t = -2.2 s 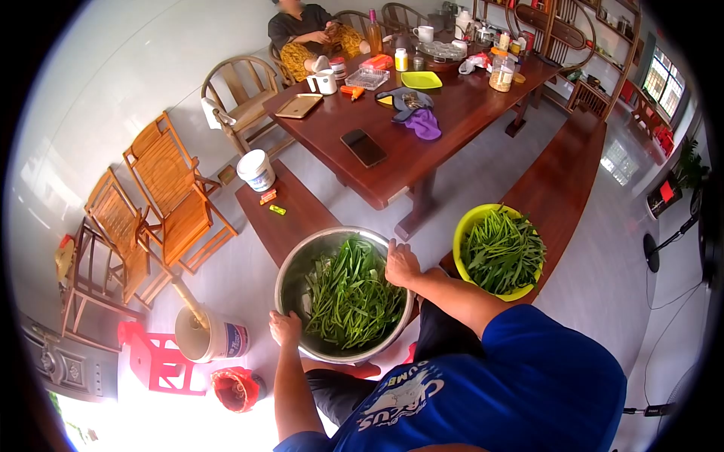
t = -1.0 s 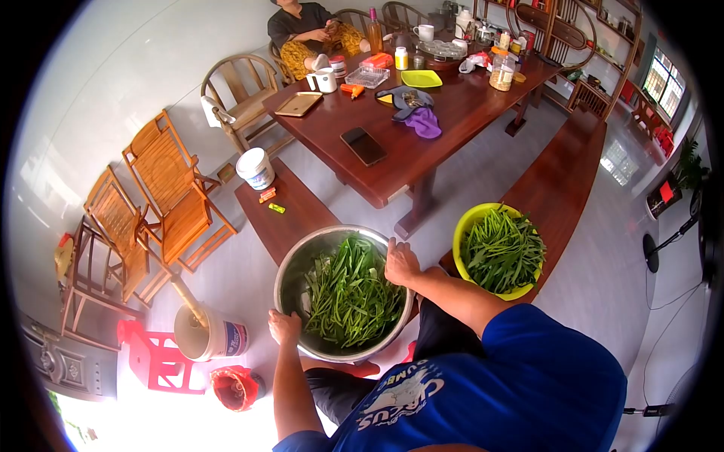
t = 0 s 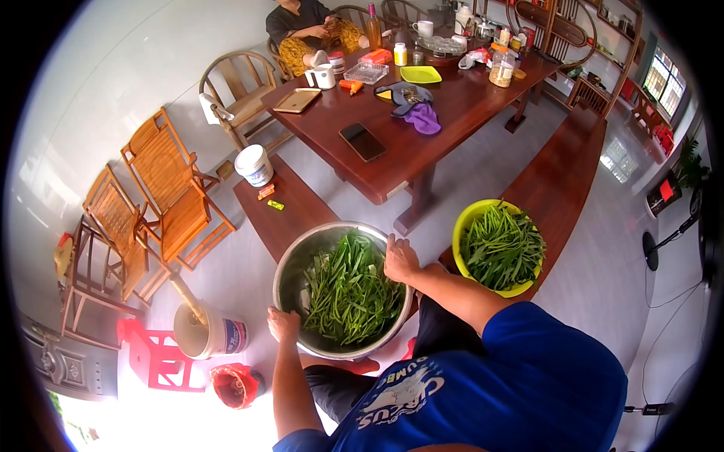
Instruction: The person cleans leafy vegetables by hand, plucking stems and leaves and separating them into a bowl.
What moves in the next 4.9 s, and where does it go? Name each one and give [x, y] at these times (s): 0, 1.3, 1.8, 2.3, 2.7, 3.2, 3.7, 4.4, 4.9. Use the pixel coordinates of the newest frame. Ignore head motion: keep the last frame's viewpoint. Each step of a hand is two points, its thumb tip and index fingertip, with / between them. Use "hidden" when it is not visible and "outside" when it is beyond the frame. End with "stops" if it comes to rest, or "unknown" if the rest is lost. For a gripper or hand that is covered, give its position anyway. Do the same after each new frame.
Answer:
left hand: [291, 313]/[277, 312] [291, 313]/[277, 312] [292, 312]/[277, 312] [290, 312]/[277, 312] [290, 312]/[276, 312] [288, 314]/[277, 311] [285, 313]/[272, 307] [331, 317]/[328, 313] [378, 324]/[349, 283]
right hand: [392, 262]/[396, 236] [393, 261]/[396, 236] [392, 261]/[396, 235] [393, 261]/[396, 235] [392, 261]/[396, 235] [391, 259]/[394, 234] [379, 263]/[375, 240] [435, 292]/[435, 285] [481, 303]/[483, 297]

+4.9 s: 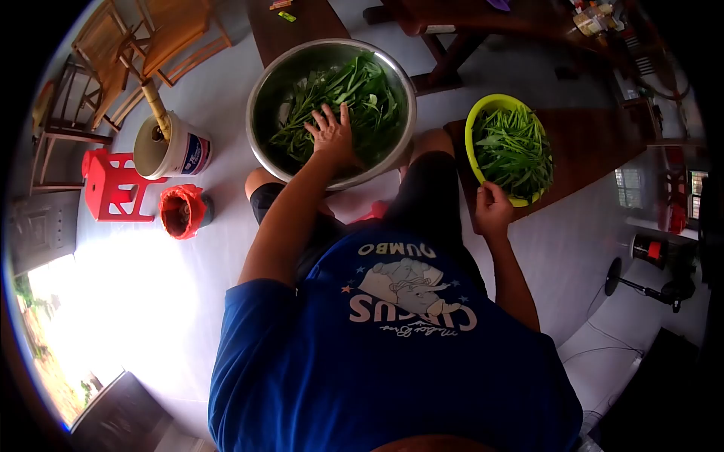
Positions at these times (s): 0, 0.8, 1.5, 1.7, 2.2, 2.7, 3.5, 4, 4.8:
bunch of leafy green stems: [342, 110] [319, 108] [321, 105] [323, 106] [315, 99] stops
left hand: [358, 162]/[343, 103] [299, 98]/[279, 78] [307, 97]/[282, 79] [311, 96]/[292, 79] [367, 119]/[364, 122] [351, 143]/[353, 132] [387, 134]/[382, 126] [346, 142]/[346, 140] [231, 151]/[231, 152]
right hand: [480, 188]/[484, 184] [470, 194]/[473, 191] [465, 194]/[468, 190] [463, 196]/[466, 192] [482, 183]/[485, 180] [535, 156]/[548, 159] [537, 169]/[545, 168] [500, 175]/[504, 175] [459, 171]/[459, 173]

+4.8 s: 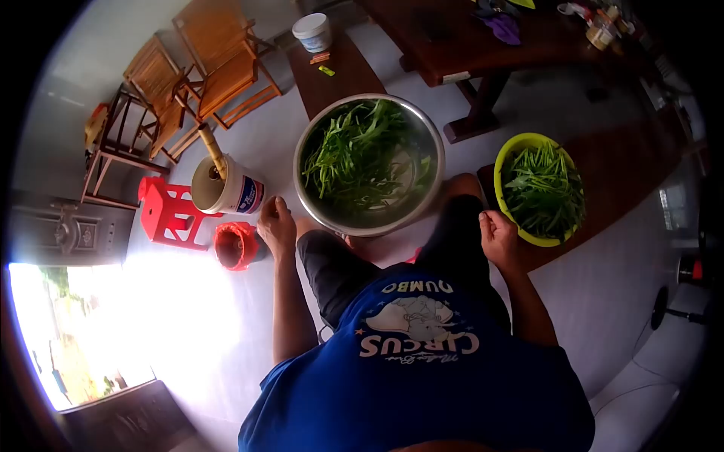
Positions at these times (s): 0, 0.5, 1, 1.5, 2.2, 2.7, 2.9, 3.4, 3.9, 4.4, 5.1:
left hand: [278, 199]/[278, 199] [303, 209]/[289, 210] [332, 215]/[320, 225] [342, 214]/[343, 221] [345, 216]/[348, 222] [345, 216]/[348, 221] [347, 216]/[351, 221] [344, 216]/[347, 222] [346, 216]/[349, 222] [345, 215]/[349, 216] [345, 215]/[349, 215]
right hand: [482, 216]/[483, 218] [432, 61]/[442, 52] [395, 66]/[396, 41] [393, 68]/[396, 45] [394, 69]/[397, 48] [395, 68]/[398, 48] [394, 68]/[398, 48] [398, 67]/[401, 48] [395, 67]/[399, 48] [391, 67]/[397, 47] [438, 197]/[446, 186]

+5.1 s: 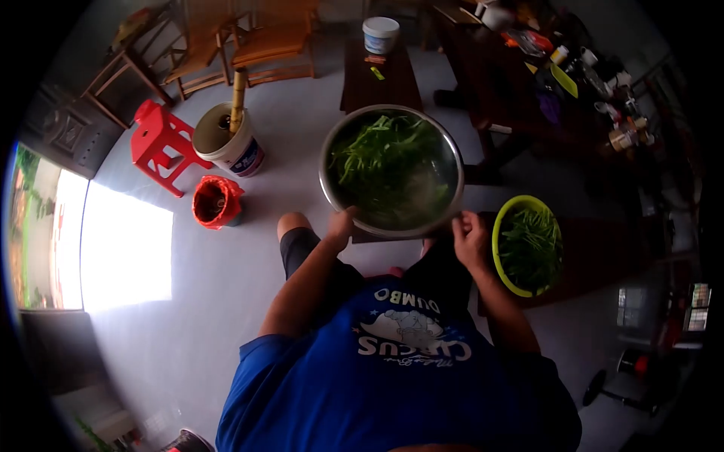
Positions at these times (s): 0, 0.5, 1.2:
left hand: [356, 208]/[357, 211] [358, 208]/[360, 210] [341, 136]/[339, 141]
right hand: [454, 221]/[462, 214] [436, 220]/[435, 227] [422, 218]/[420, 225]

